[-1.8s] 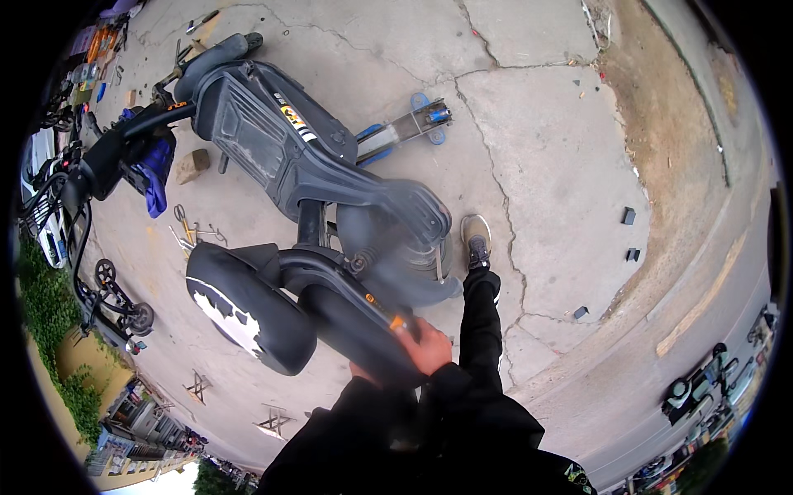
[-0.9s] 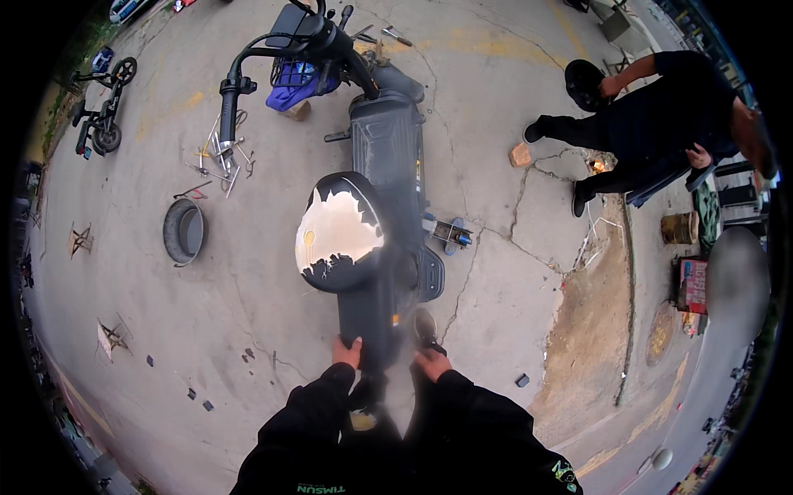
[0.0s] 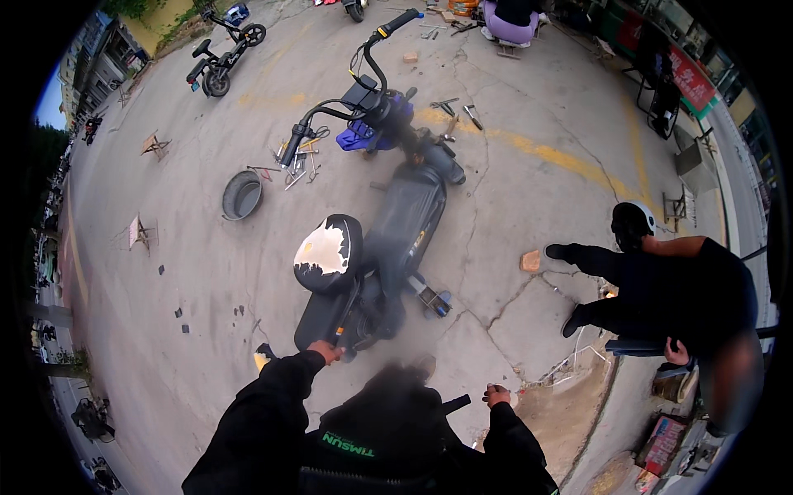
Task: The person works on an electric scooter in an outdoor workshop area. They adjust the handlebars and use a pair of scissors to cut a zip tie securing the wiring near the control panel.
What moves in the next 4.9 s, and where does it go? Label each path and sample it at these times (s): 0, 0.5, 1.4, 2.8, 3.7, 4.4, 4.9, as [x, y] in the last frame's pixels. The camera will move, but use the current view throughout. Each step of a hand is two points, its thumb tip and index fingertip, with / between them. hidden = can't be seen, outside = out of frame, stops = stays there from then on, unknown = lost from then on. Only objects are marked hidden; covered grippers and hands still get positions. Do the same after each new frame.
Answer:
black electric scooter: [399, 223] [402, 206] [401, 140] [386, 114] [400, 118] [410, 177] [418, 192]
left hand: [342, 351]/[333, 358] [371, 309]/[371, 306] [380, 123]/[355, 126] [389, 119]/[361, 128] [386, 115]/[359, 128] [512, 256]/[520, 268] [534, 252]/[536, 259]
right hand: [487, 385]/[486, 389] [522, 351]/[521, 354] [405, 99]/[403, 95] [411, 29]/[404, 20] [407, 40]/[403, 30] [398, 36]/[393, 27] [389, 33]/[395, 33]

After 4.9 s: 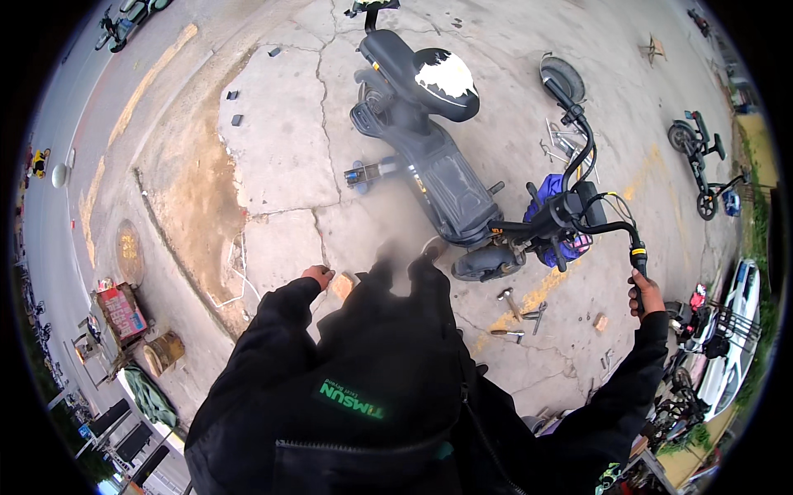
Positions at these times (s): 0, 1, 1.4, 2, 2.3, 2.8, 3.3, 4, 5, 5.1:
black electric scooter: [456, 192] [588, 198] [626, 207] [589, 146] [580, 160] [573, 167] [568, 155] [512, 163] [471, 183] [472, 183]
left hand: [334, 270]/[329, 271] [537, 213]/[541, 201] [625, 286]/[643, 275] [601, 195]/[622, 194] [538, 105]/[569, 100] [537, 102]/[557, 111] [549, 107]/[562, 103] [453, 105]/[463, 84] [344, 209]/[340, 193] [343, 213]/[339, 198]
right hand: [636, 272]/[632, 283] [626, 276]/[632, 280] [646, 292]/[649, 285] [615, 292]/[638, 286] [625, 296]/[637, 285] [617, 295]/[634, 287] [617, 292]/[628, 293] [625, 293]/[635, 286] [634, 282]/[637, 278] [632, 281]/[636, 276]

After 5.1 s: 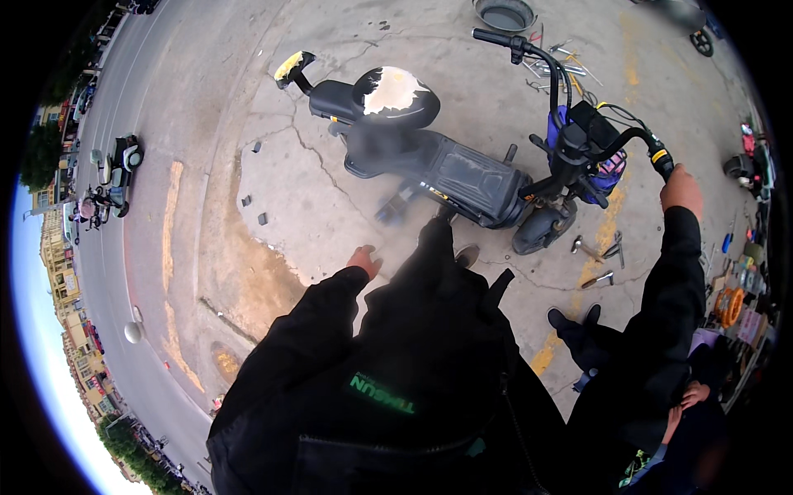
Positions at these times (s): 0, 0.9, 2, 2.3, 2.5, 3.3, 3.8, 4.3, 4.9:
black electric scooter: [471, 176] [462, 171] [477, 167] [468, 164] [464, 168] [475, 155] [517, 166] [504, 139] [473, 143]
left hand: [381, 261]/[372, 249] [380, 250]/[375, 247] [372, 243]/[369, 240] [374, 243]/[370, 241] [382, 239]/[377, 237] [394, 212]/[390, 208] [577, 140]/[589, 125] [586, 173]/[595, 168] [607, 180]/[600, 181]
right hand: [675, 182]/[676, 174] [692, 160]/[691, 180] [679, 154]/[676, 183] [681, 156]/[678, 183] [685, 160]/[682, 182] [670, 167]/[660, 187] [637, 184]/[628, 197] [572, 190]/[570, 189] [575, 192]/[562, 192]

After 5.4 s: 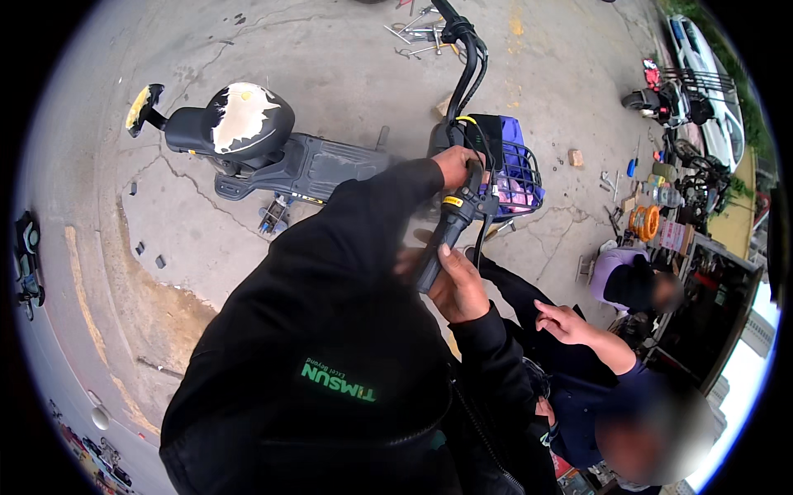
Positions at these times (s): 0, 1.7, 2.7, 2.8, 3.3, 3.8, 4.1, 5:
black electric scooter: [341, 167] [369, 162] [399, 201] [399, 202] [409, 202] [374, 193] [368, 190] [401, 188]
left hand: [487, 179]/[480, 178] [461, 164]/[460, 174] [454, 175]/[462, 168] [446, 180]/[461, 162] [451, 179]/[438, 163] [406, 166]/[412, 155] [393, 170]/[412, 152] [350, 166]/[386, 147]
right hand: [448, 248]/[418, 243] [416, 230]/[416, 237] [480, 170]/[467, 162] [473, 170]/[464, 158] [444, 174]/[447, 160] [408, 175]/[421, 162] [404, 174]/[417, 158] [358, 175]/[393, 151]

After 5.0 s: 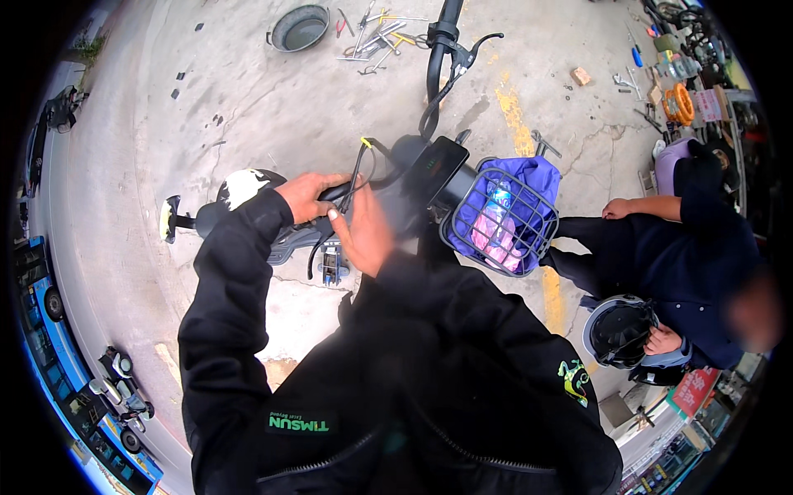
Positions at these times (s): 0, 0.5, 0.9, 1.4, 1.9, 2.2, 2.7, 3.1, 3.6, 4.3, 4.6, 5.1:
black electric scooter: [384, 204] [359, 214] [348, 209] [339, 221] [340, 220] [338, 221] [335, 223] [337, 221] [334, 220] [333, 236] stops
left hand: [329, 210]/[353, 176] [330, 206]/[351, 175] [326, 197]/[346, 169] [293, 241]/[280, 229] [307, 251]/[266, 219] [299, 247]/[265, 201] [285, 235]/[264, 199] [296, 242]/[267, 199] [277, 231]/[267, 196] [285, 206]/[282, 200] stops
right hand: [338, 213]/[360, 176] [356, 194]/[353, 184] [353, 184]/[352, 177] [356, 179]/[355, 169] [357, 173]/[360, 166] [358, 174]/[361, 167] [359, 174]/[360, 164] [362, 175]/[363, 162] [362, 175]/[361, 160] [369, 168]/[373, 160] stops

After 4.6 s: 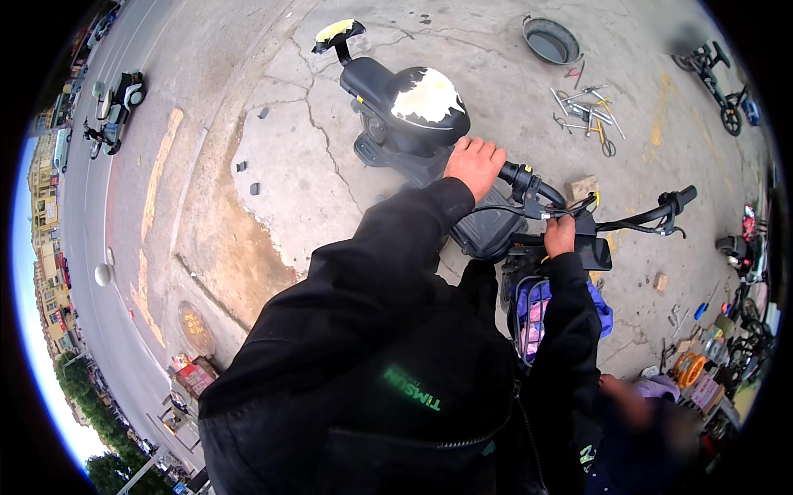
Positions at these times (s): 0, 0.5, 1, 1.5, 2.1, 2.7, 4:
black electric scooter: [483, 217] [487, 219] [484, 199] [483, 215] [485, 218] [475, 192] [518, 205]
left hand: [490, 163]/[495, 159] [493, 168]/[501, 156] [489, 233]/[491, 207] [495, 178]/[502, 170] [503, 173]/[506, 168] [516, 217]/[543, 189] [591, 249]/[575, 232]
right hand: [548, 208]/[551, 207] [548, 207]/[553, 206] [549, 209]/[554, 207] [550, 211]/[551, 210] [550, 211]/[552, 209] [549, 209]/[553, 207] [571, 219]/[560, 216]

